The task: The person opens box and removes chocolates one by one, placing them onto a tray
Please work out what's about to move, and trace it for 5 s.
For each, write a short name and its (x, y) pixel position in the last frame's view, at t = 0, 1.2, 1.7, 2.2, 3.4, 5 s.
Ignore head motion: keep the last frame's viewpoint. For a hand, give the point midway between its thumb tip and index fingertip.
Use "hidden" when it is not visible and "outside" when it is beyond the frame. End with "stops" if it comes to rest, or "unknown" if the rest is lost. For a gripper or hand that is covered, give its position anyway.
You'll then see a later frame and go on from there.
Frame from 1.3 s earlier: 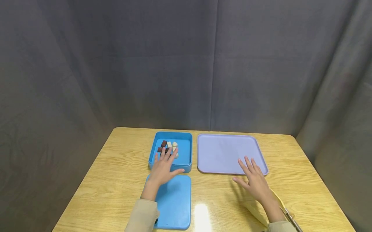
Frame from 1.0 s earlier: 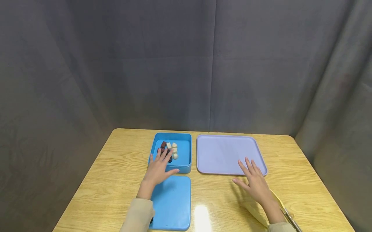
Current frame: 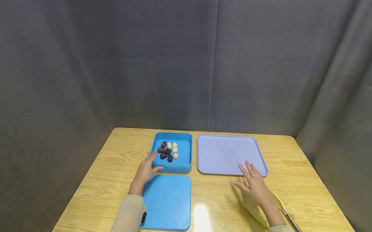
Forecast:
right hand: (234, 170) (236, 173) (241, 178) (248, 188) (271, 214) unknown

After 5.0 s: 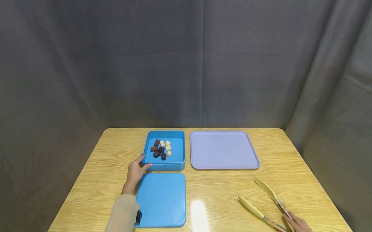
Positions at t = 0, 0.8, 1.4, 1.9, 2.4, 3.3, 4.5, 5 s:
yellow-tipped metal tongs: (277, 202) hidden hidden (277, 197) (268, 188) (254, 178) (237, 171) (229, 165)

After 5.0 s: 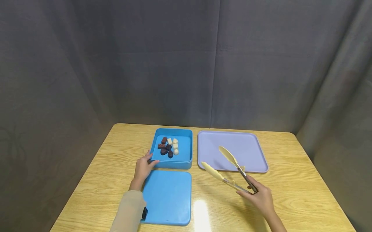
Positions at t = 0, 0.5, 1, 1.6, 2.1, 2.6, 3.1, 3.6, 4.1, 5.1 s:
yellow-tipped metal tongs: (238, 168) (233, 163) (227, 157) (219, 151) (213, 146) (203, 144) (200, 142) (198, 140) (196, 140) hidden
right hand: (239, 180) (234, 176) (228, 169) (222, 163) (215, 158) (207, 155) (203, 152) (199, 150) (198, 149) unknown

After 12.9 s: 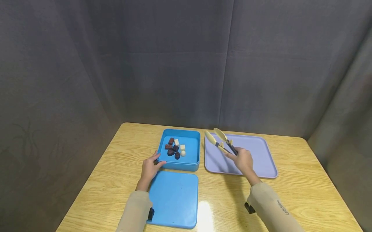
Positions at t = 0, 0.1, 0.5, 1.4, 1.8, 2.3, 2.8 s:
yellow-tipped metal tongs: (227, 142) (226, 141) (223, 142) (217, 143) (214, 143) (208, 141) hidden
right hand: (227, 149) (227, 149) (225, 149) (220, 153) (217, 153) (210, 152) unknown

